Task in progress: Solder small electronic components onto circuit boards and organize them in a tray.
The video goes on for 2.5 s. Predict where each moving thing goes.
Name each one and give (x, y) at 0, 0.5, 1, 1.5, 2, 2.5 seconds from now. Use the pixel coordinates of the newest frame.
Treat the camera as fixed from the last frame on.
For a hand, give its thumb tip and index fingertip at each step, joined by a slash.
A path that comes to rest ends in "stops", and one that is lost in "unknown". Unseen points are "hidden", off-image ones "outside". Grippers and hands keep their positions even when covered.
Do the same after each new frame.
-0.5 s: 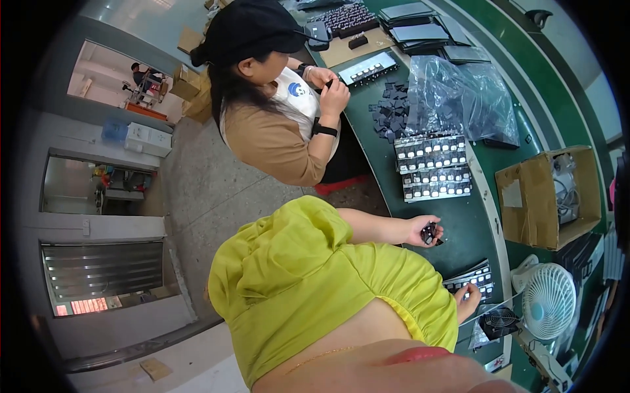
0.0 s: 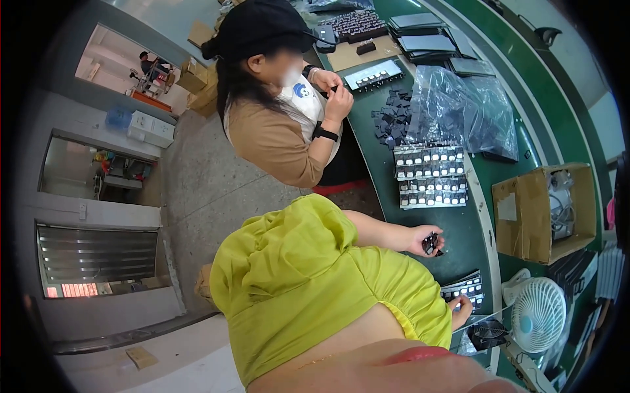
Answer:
left hand: (441, 232)/(442, 240) (434, 231)/(435, 237) (432, 232)/(433, 240) stops
right hand: (458, 301)/(461, 298) (450, 296)/(453, 293) (447, 299)/(451, 295) (448, 306)/(453, 303) (452, 307)/(456, 304) (526, 355)/(526, 334)

